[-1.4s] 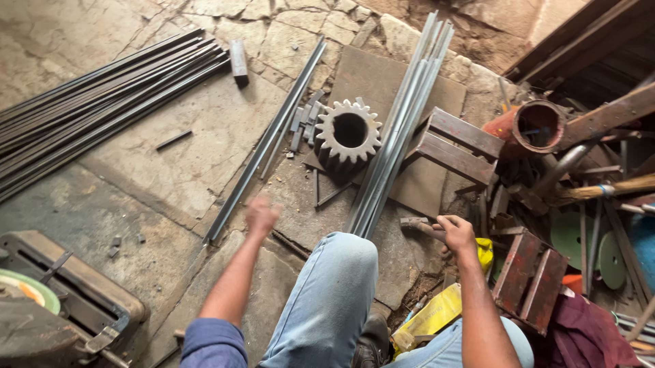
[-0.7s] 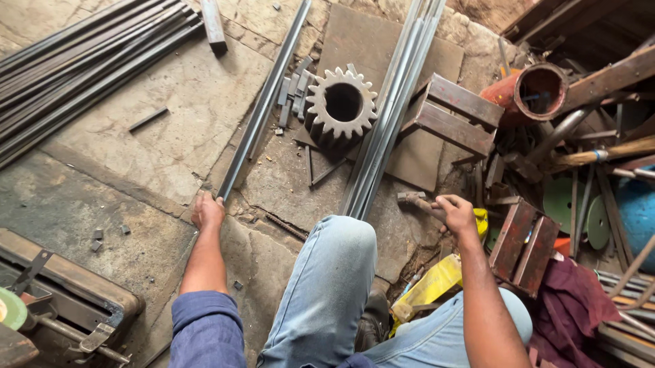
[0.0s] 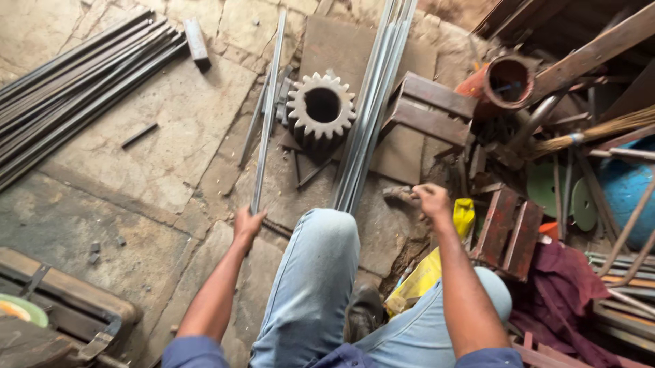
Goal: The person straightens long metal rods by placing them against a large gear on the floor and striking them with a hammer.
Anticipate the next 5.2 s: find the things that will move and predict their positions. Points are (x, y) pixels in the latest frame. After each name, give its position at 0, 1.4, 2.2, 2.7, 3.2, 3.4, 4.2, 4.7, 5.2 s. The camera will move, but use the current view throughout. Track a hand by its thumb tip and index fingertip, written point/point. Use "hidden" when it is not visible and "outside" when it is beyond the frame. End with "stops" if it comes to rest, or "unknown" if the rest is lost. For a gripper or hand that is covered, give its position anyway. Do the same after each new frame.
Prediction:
hammer: (407, 196) (403, 196) (401, 197) (400, 197) (393, 217) (382, 207) (371, 145) (389, 200) (378, 207)
long grey metal bar: (268, 114) (381, 86) (368, 81) (375, 85) (322, 124) (320, 121) (322, 121) (324, 126) (371, 102)
left hand: (267, 212)/(258, 217) (388, 121)/(419, 108) (365, 96)/(400, 118) (366, 90)/(394, 106) (301, 180)/(307, 189) (308, 179)/(310, 192) (307, 188)/(303, 197) (315, 183)/(324, 187) (368, 124)/(394, 112)
right hand: (416, 189)/(414, 191) (414, 186)/(412, 188) (409, 189)/(407, 191) (409, 190)/(409, 191) (372, 225)/(366, 229) (369, 227)/(365, 232) (359, 181)/(363, 189) (381, 221)/(379, 233) (369, 230)/(367, 246)

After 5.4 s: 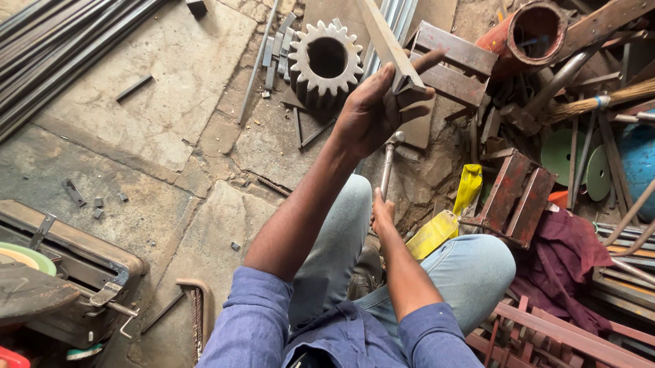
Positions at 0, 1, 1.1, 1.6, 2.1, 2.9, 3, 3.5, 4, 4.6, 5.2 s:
hammer: (388, 166) (404, 142) (430, 121) (581, 43) (451, 19) (381, 80) (384, 99) (391, 166) (386, 168) (397, 149) (559, 17)
long grey metal bar: (385, 41) (327, 84) (327, 86) (342, 59) (328, 75) (311, 95) (311, 100) (338, 55) (386, 30) (345, 57) (328, 87)
left hand: (382, 69)/(415, 64) (325, 136)/(322, 138) (316, 150)/(307, 146) (323, 114)/(313, 127) (305, 148)/(296, 161) (290, 175)/(284, 188) (304, 159)/(293, 157) (342, 93)/(348, 89) (378, 39)/(406, 53) (345, 78)/(356, 85) (297, 183)/(282, 179)
right hand: (377, 188)/(373, 203) (393, 179)/(381, 192) (418, 165)/(398, 176) (552, 66)/(505, 50) (448, 50)/(433, 54) (367, 136)/(374, 147) (374, 151)/(380, 162) (375, 170)/(380, 180) (368, 176)/(372, 183) (376, 167)/(379, 176) (487, 63)/(451, 50)

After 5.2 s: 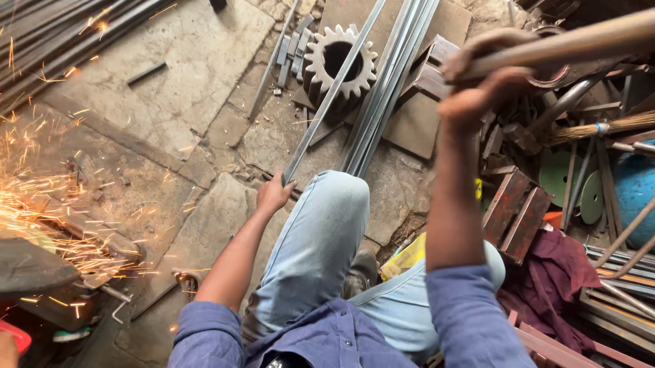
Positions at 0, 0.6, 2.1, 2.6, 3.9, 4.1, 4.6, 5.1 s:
hammer: (573, 43) (410, 97) (388, 169) (390, 167) (447, 42) (415, 36) (401, 101) (410, 155)
long grey metal bar: (335, 90) (331, 89) (416, 52) (406, 49) (328, 73) (325, 77) (327, 79) (329, 66)
left hand: (296, 183)/(281, 177) (311, 156)/(303, 140) (411, 72)/(430, 72) (405, 72)/(435, 54) (296, 167)/(282, 159) (297, 169)/(283, 159) (291, 170)/(281, 154) (273, 156)/(265, 138)
right hand: (498, 82)/(463, 65) (390, 142)/(392, 157) (381, 175)/(379, 188) (381, 177)/(380, 189) (422, 105)/(409, 100) (392, 88)/(388, 77) (394, 151)/(400, 150) (418, 170)/(424, 159)

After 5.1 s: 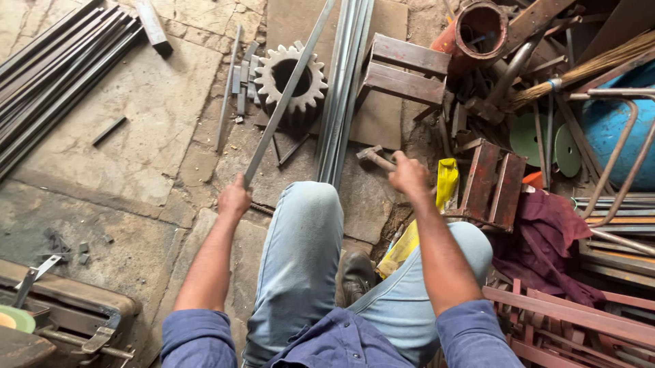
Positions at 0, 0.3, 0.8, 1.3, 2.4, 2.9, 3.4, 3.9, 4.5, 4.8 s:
hammer: (381, 160) (375, 158) (376, 159) (376, 158) (398, 165) (408, 156) (399, 154) (398, 169) (377, 170) hidden
long grey metal bar: (289, 92) (310, 88) (335, 105) (332, 117) hidden hidden hidden hidden hidden hidden
left hand: (252, 188)/(242, 172) (273, 183)/(265, 171) (321, 192)/(314, 164) (328, 207)/(320, 189) (325, 168)/(301, 171) (344, 181)/(320, 185) (346, 182)/(320, 183) (325, 96)/(312, 85) (198, 137)/(196, 136) (183, 146)/(177, 145)
right hand: (392, 173)/(395, 161) (371, 164)/(386, 159) (370, 162)/(387, 162) (374, 165)/(389, 167) (405, 173)/(417, 173) (424, 176)/(429, 168) (416, 173)/(423, 165) (419, 175)/(428, 164) (326, 110)/(327, 95) (231, 104)/(225, 80)

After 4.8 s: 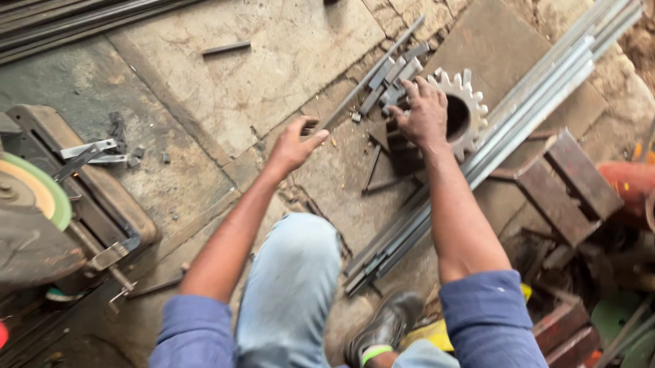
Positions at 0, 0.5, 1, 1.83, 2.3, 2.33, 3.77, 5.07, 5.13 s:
bundle of dark metal rods: hidden hidden hidden (199, 16) (202, 15) (203, 14) hidden (198, 53) (200, 59)
left hand: (327, 133)/(317, 120) (319, 28)/(282, 17) (372, 5)/outside (294, 22)/outside (296, 22)/outside (296, 22)/outside unknown
right hand: (394, 113)/(408, 85) (394, 114)/(406, 95) (392, 119)/(402, 101) (391, 120)/(404, 100) (391, 119)/(404, 100) (391, 119)/(404, 99) (390, 121)/(401, 101) stops

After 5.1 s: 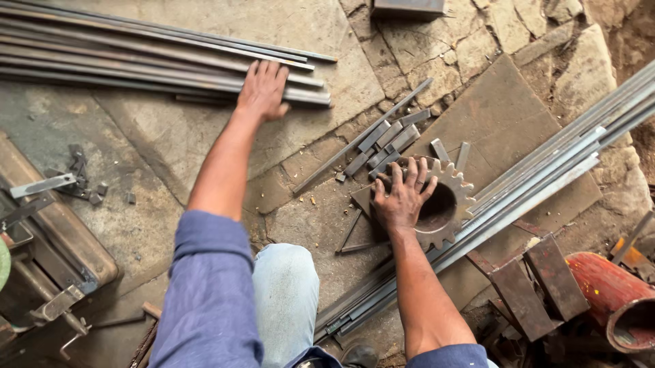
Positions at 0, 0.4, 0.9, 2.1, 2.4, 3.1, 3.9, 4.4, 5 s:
bundle of dark metal rods: (164, 72) (162, 87) (168, 88) (303, 155) (347, 202) (471, 328) (321, 194) (334, 164) (325, 174)
small bunch of dark metal rods: (164, 85) (162, 100) (168, 101) (157, 103) (157, 103) (157, 103) (157, 103) (157, 103) (163, 92)
left hand: (287, 109)/(283, 68) (274, 132)/(278, 98) (268, 132)/(276, 107) (433, 239)/(434, 234) (433, 326)/(482, 313) (348, 232)/(350, 234) (264, 259)/(256, 237) (271, 256)/(261, 227) (295, 147)/(308, 104)
right hand: (376, 181)/(393, 164) (376, 182)/(392, 165) (376, 182)/(393, 165) (335, 218)/(358, 194) (419, 271)/(404, 257) outside (378, 163)/(384, 150) (433, 180)/(455, 164) (412, 180)/(436, 174)

